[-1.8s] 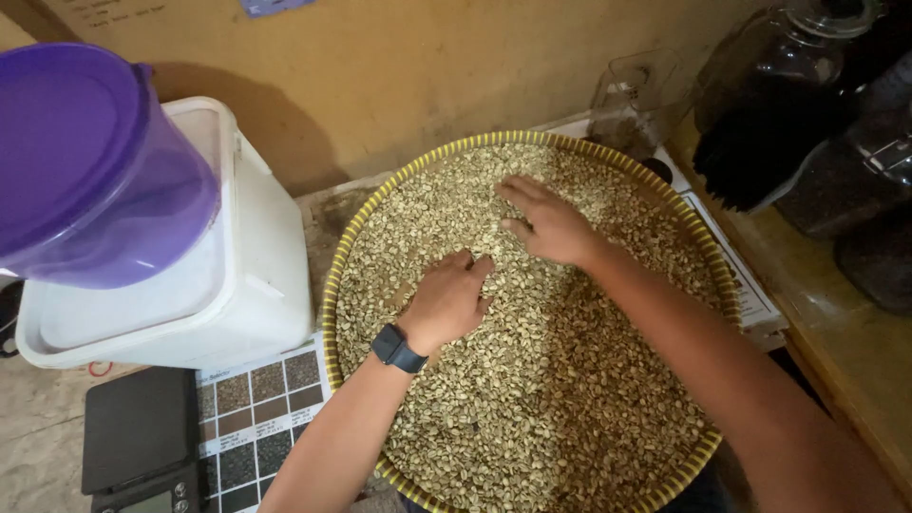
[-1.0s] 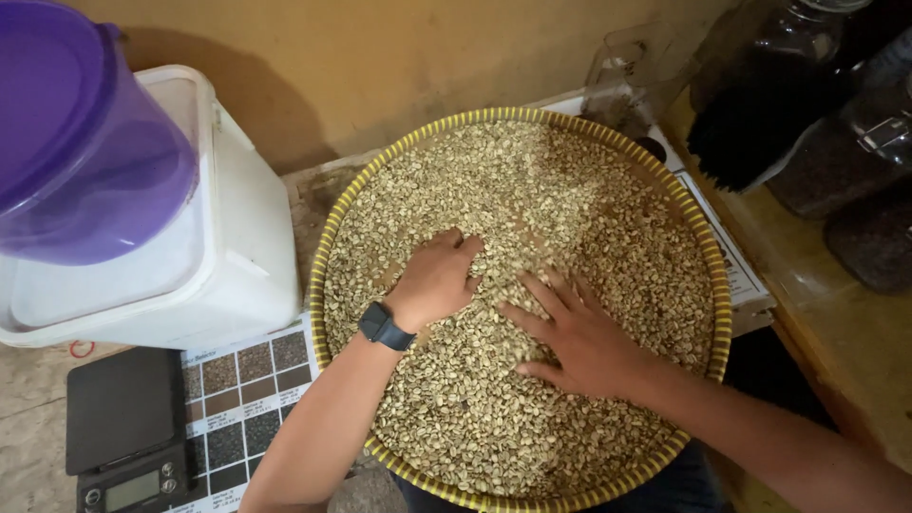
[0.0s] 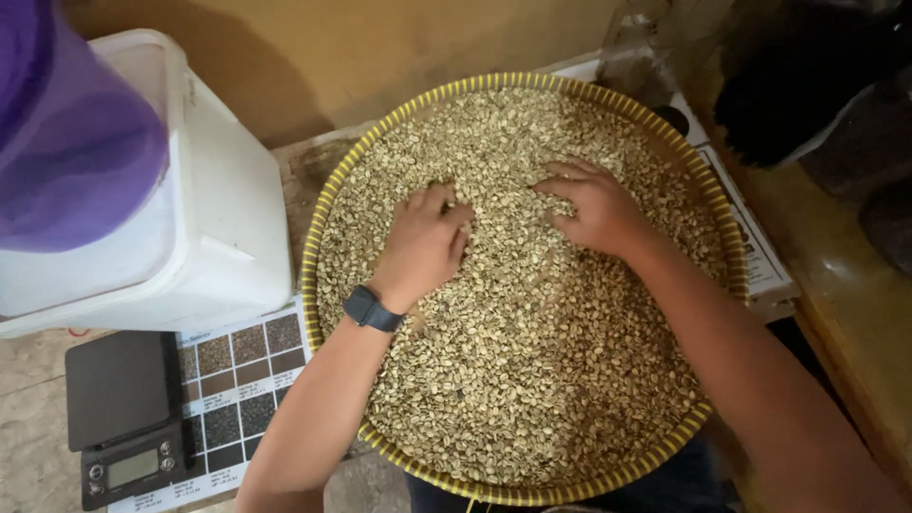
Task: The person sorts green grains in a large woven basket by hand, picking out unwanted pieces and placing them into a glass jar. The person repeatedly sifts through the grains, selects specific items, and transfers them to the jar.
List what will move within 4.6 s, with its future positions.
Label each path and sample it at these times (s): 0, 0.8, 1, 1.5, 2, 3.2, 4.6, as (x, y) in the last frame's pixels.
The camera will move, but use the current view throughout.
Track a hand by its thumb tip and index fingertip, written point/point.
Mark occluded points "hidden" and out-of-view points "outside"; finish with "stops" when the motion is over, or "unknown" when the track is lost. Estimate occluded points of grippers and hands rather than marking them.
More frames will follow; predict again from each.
left hand: (464, 236)/(471, 219) (449, 227)/(424, 181) (449, 229)/(424, 184) (457, 257)/(460, 250) (505, 325)/(503, 317) (499, 297)/(497, 292) (493, 285)/(493, 277)
right hand: (550, 212)/(535, 186) (505, 248)/(505, 241) (513, 241)/(504, 237) (507, 249)/(511, 240) (510, 247)/(509, 240) (533, 318)/(528, 320) (494, 285)/(487, 286)

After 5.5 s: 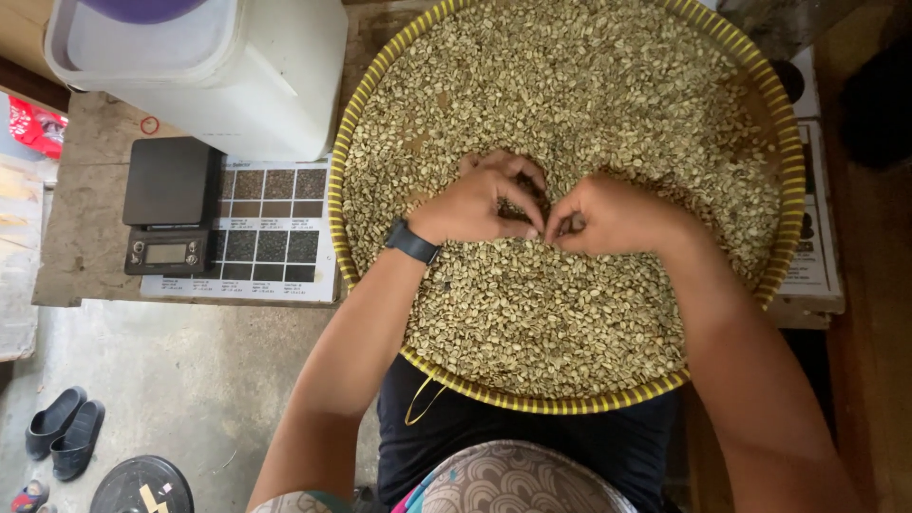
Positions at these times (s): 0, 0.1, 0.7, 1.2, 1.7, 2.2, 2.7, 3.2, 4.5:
pile of green coffee beans: (563, 191) (564, 191) (565, 193) (565, 195) (564, 196) (561, 192) (571, 210) stops
small defective coffee bean: (543, 237) (543, 240) (541, 243) (540, 240) (537, 231) (538, 225) (549, 180) (553, 186) outside
left hand: (541, 233)/(543, 228) (543, 236)/(549, 231) (551, 244)/(550, 239) (542, 235)/(543, 233) (539, 224)/(539, 228) (540, 219)/(543, 222) (544, 180)/(551, 177) (548, 182)/(552, 171) (555, 158)/(552, 146)
right hand: (564, 254)/(559, 255) (564, 257)/(560, 259) (557, 264)/(554, 266) (558, 264)/(557, 268) (550, 251)/(545, 257) (556, 237)/(543, 238) (563, 178)/(559, 173) (560, 187)/(562, 173) outside

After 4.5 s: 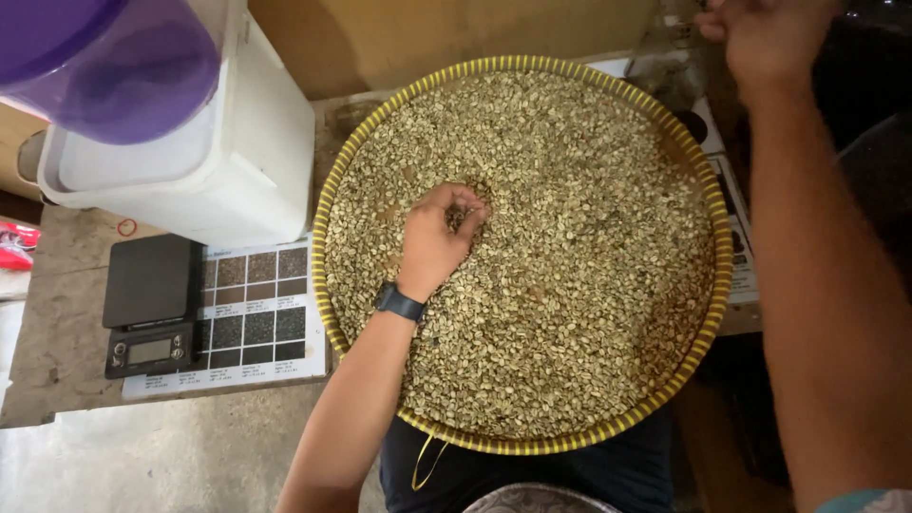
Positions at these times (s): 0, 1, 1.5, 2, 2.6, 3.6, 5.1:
small defective coffee bean: (703, 20) outside hidden hidden hidden hidden hidden
left hand: (485, 213)/(479, 204) (481, 217)/(481, 204) (482, 216)/(482, 208) (481, 210)/(476, 201) (446, 198)/(450, 190) (449, 207)/(447, 199) (451, 220)/(452, 215)
right hand: outside outside outside (635, 73)/(608, 66) (468, 277)/(466, 221) (504, 244)/(495, 222) (437, 362)/(434, 360)

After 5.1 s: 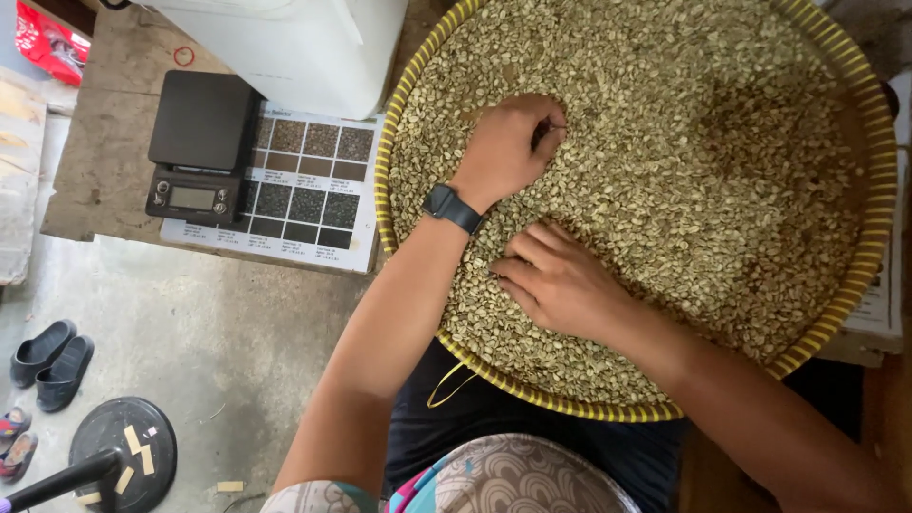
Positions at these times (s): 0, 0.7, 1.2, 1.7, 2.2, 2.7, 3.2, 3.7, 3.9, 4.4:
pile of green coffee beans: (633, 177) (631, 176) (630, 177) (630, 178) (632, 200) (632, 200) (632, 200) (625, 205) (622, 206) (614, 209)
small defective coffee bean: (494, 272) (494, 272) (491, 274) (506, 262) (617, 167) outside hidden hidden hidden hidden
small defective coffee bean: hidden hidden hidden hidden hidden hidden hidden (632, 136) (631, 136) (814, 15)
left hand: (561, 129)/(563, 123) (553, 131)/(560, 136) (555, 132)/(562, 137) (554, 131)/(563, 137) (568, 125)/(570, 122) (574, 128)/(577, 129) (573, 128)/(579, 132) (572, 130)/(573, 124) stops
right hand: (502, 281)/(498, 277) (492, 280)/(492, 267) (494, 282)/(495, 269) (513, 268)/(512, 254) (622, 172)/(619, 174) outside outside (637, 150)/(635, 141) (635, 149)/(634, 138) (809, 19)/(814, 12)

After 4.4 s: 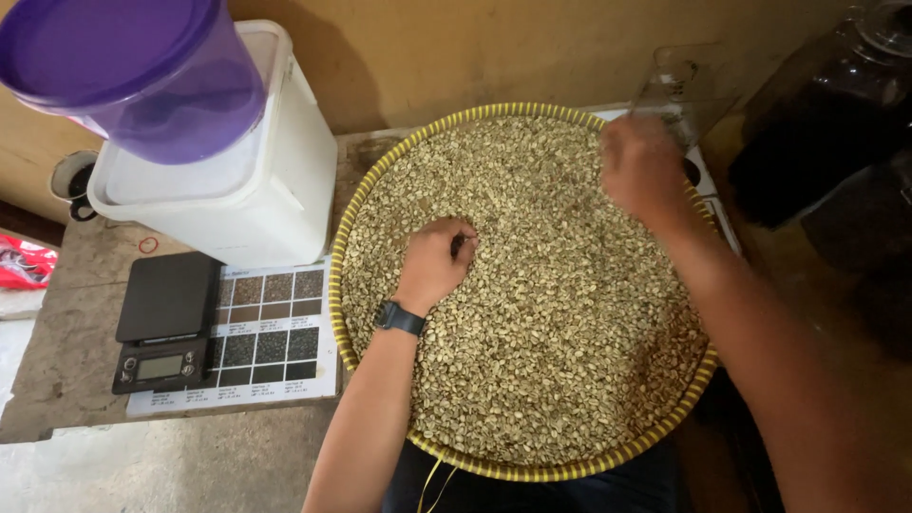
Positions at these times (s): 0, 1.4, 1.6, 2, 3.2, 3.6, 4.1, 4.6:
left hand: (473, 239)/(474, 234) (493, 254)/(467, 213) (522, 277)/(513, 230) (537, 292)/(555, 282) (464, 235)/(458, 231) (473, 235)/(479, 224) (481, 240)/(481, 234) (485, 240)/(487, 234)
right hand: (604, 139)/(606, 134) (524, 249)/(527, 249) (541, 220)/(540, 215) (560, 198)/(565, 176) (503, 256)/(498, 246) (510, 257)/(511, 251) (511, 250)/(509, 244) (506, 246)/(503, 234)

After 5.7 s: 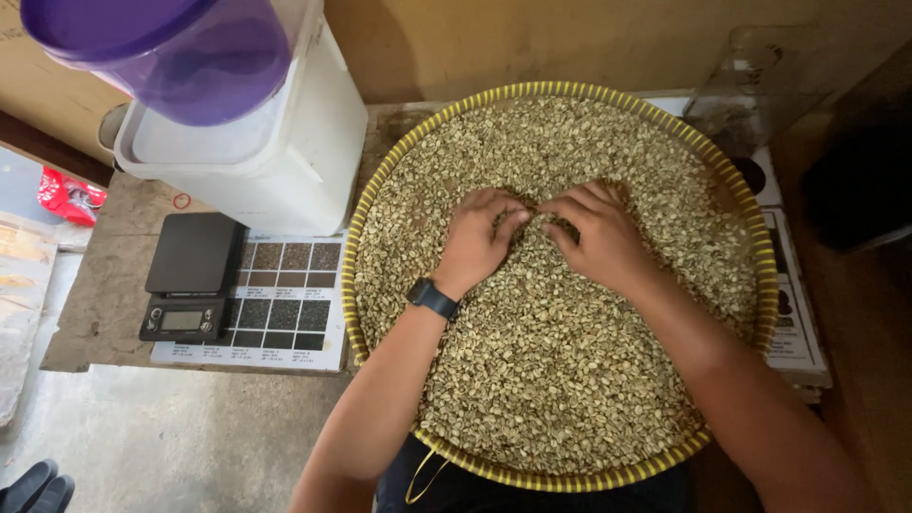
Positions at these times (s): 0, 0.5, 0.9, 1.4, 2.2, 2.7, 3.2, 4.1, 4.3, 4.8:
pile of green coffee beans: (557, 285) (560, 293) (560, 293) (580, 304) (586, 309) (579, 303) (562, 299) (559, 288) stops
small defective coffee bean: (534, 212) (557, 212) (771, 65) hidden hidden hidden hidden hidden hidden hidden
left hand: (523, 209)/(527, 213) (544, 219)/(557, 212) (536, 222)/(534, 207) (533, 218)/(526, 199) (529, 217)/(519, 191) (517, 210)/(512, 194) (556, 271)/(524, 212) (525, 244)/(523, 231) (518, 225)/(519, 220) (536, 236)/(530, 234)
right hand: (547, 224)/(544, 212) (565, 206)/(561, 205) (796, 67)/(789, 63) (650, 187)/(653, 153) (554, 311)/(557, 240) (530, 299)/(520, 256) (570, 250)/(564, 229) (572, 222)/(567, 217) (574, 221)/(571, 216) (570, 228)/(569, 221)

